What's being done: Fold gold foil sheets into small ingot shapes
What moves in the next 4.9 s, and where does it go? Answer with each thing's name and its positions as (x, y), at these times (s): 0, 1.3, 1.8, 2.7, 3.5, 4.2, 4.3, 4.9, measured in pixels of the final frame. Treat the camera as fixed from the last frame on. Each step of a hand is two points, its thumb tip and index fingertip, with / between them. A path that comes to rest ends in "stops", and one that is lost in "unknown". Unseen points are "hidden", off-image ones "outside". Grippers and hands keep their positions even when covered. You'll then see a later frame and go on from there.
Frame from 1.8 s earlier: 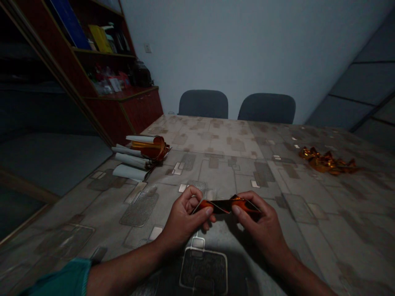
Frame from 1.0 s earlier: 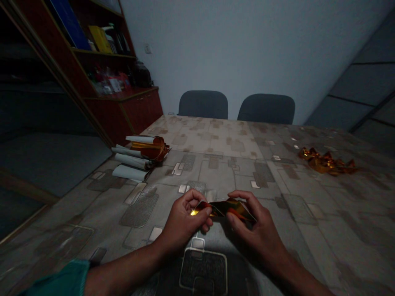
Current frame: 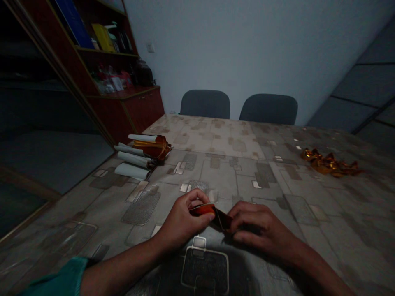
folded gold foil sheet: (217, 216) (217, 212) (217, 212) (216, 208) (215, 209) (219, 211) stops
left hand: (214, 216)/(208, 208) (221, 214)/(209, 207) (220, 213)/(211, 208) (215, 206)/(206, 202) (216, 209)/(208, 205) (218, 211)/(207, 210) (218, 212)/(208, 210) (219, 216)/(213, 214)
right hand: (231, 236)/(229, 242) (228, 215)/(232, 225) (221, 221)/(223, 226) (227, 218)/(228, 216) (226, 221)/(221, 220) (227, 217)/(232, 213) (225, 219)/(228, 215) (225, 216)/(228, 222)

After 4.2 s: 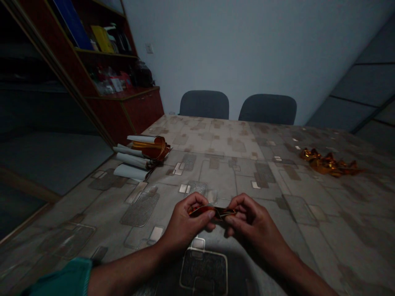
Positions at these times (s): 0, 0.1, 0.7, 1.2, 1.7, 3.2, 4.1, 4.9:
folded gold foil sheet: (217, 212) (218, 212) (217, 215) (223, 227) (223, 230) (220, 243) (218, 207) (217, 214)
left hand: (216, 212)/(206, 210) (217, 213)/(207, 211) (218, 217)/(211, 214) (212, 221)/(215, 229) (215, 218)/(215, 206) (222, 229)/(225, 220) (214, 205)/(209, 197) (221, 217)/(207, 213)
right hand: (225, 218)/(230, 214) (224, 220)/(226, 215) (224, 217)/(227, 223) (236, 224)/(235, 229) (236, 224)/(232, 230) (232, 236)/(230, 239) (234, 205)/(224, 199) (227, 221)/(229, 226)

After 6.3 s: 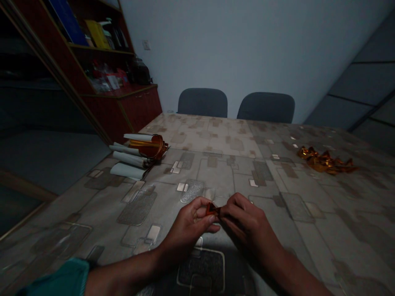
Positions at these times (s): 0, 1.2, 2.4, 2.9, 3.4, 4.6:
folded gold foil sheet: (215, 210) (215, 211) (217, 215) (215, 215) (214, 214) (220, 220)
left hand: (220, 216)/(214, 212) (221, 218)/(216, 213) (222, 221)/(218, 210) (220, 222)/(219, 206) (221, 221)/(219, 200) (221, 228)/(221, 199)
right hand: (224, 213)/(221, 221) (223, 217)/(223, 221) (226, 219)/(225, 227) (223, 219)/(223, 226) (220, 217)/(220, 226) (228, 229)/(231, 234)

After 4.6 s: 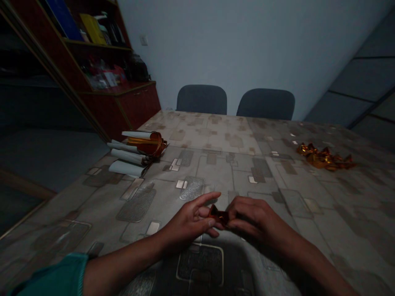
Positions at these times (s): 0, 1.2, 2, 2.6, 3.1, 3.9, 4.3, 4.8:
folded gold foil sheet: (219, 216) (218, 212) (217, 210) (220, 213) (218, 212) (218, 210) stops
left hand: (220, 224)/(220, 196) (215, 214)/(213, 209) (218, 213)/(216, 209) (217, 217)/(214, 214) (218, 214)/(213, 212) (218, 216)/(211, 210) (217, 207)/(212, 213) (218, 206)/(212, 211)
right hand: (226, 225)/(229, 230) (227, 217)/(229, 228) (225, 210)/(227, 220) (223, 222)/(224, 213) (221, 221)/(222, 216) (222, 213)/(224, 218) stops

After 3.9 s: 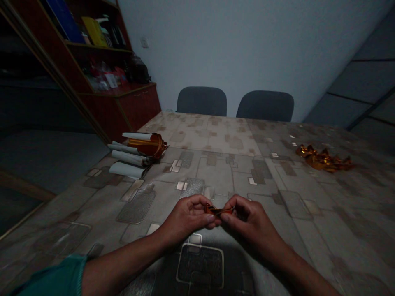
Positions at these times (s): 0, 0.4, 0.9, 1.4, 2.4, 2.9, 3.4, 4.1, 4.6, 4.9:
folded gold foil sheet: (218, 211) (218, 210) (217, 210) (214, 205) (222, 198) (219, 205) (216, 205) (213, 200) (213, 203) (213, 204)
left hand: (219, 218)/(211, 212) (218, 208)/(212, 214) (218, 208)/(212, 213) (213, 200)/(207, 204) (212, 199)/(208, 201) (215, 205)/(210, 208) (214, 205)/(209, 207) (213, 207)/(215, 205) (215, 209)/(212, 208) (217, 211)/(214, 207)
right hand: (222, 215)/(224, 220) (222, 215)/(224, 220) (220, 216)/(222, 218) (221, 215)/(228, 222) (227, 203)/(228, 209) (224, 211)/(228, 218) (226, 210)/(225, 216) (221, 217)/(221, 210) (218, 217)/(221, 216) (218, 215)/(223, 220)

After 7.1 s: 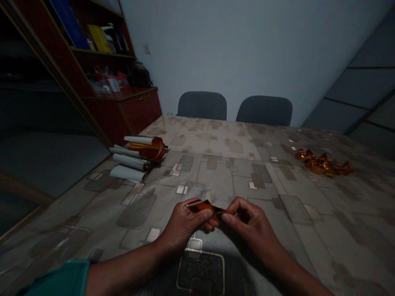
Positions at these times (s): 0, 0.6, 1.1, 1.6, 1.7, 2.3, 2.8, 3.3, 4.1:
folded gold foil sheet: (212, 210) (212, 207) (218, 205) (211, 200) (210, 199) (212, 209) stops
left hand: (215, 209)/(214, 214) (214, 206)/(198, 198) (211, 207)/(215, 208) (207, 202)/(210, 203) (207, 197)/(206, 200) (215, 213)/(211, 215) (218, 217)/(216, 219) (220, 219)/(217, 221) (218, 218)/(213, 218)
right hand: (223, 215)/(230, 223) (222, 216)/(229, 216) (223, 216)/(227, 213) (231, 205)/(228, 200) (237, 197)/(235, 196) (221, 228)/(217, 231) (224, 216)/(228, 224) (219, 219)/(225, 226) (220, 220)/(222, 211)

